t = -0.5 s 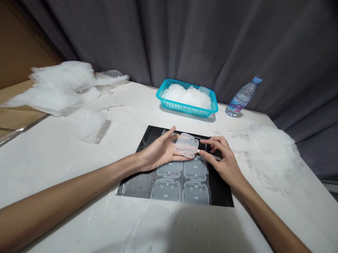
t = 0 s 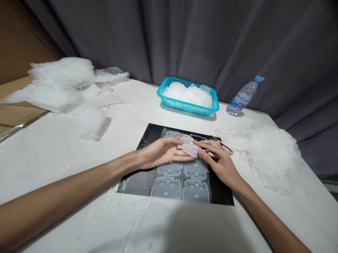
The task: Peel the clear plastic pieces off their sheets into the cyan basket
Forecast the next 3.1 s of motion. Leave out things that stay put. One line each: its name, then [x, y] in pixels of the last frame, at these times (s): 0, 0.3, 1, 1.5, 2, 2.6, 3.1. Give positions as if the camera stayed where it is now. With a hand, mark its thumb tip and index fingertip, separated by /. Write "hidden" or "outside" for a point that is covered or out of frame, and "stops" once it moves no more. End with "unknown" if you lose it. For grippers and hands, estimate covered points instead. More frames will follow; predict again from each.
clear plastic piece: [189, 146] [190, 146] [189, 148] [187, 153] [179, 84] hidden hidden
white craft knife: hidden hidden hidden [209, 150] [208, 151] [228, 165] [193, 152]
left hand: [185, 143]/[185, 144] [185, 143]/[191, 144] [186, 145]/[199, 148] [188, 147]/[191, 152] [185, 85]/[181, 86] [163, 164]/[171, 158] [171, 160]/[177, 144]
right hand: [199, 152]/[194, 142] [200, 150]/[194, 142] [202, 152]/[195, 147] [208, 158]/[211, 155] [213, 158]/[216, 162] [212, 149]/[203, 148] [177, 149]/[174, 153]

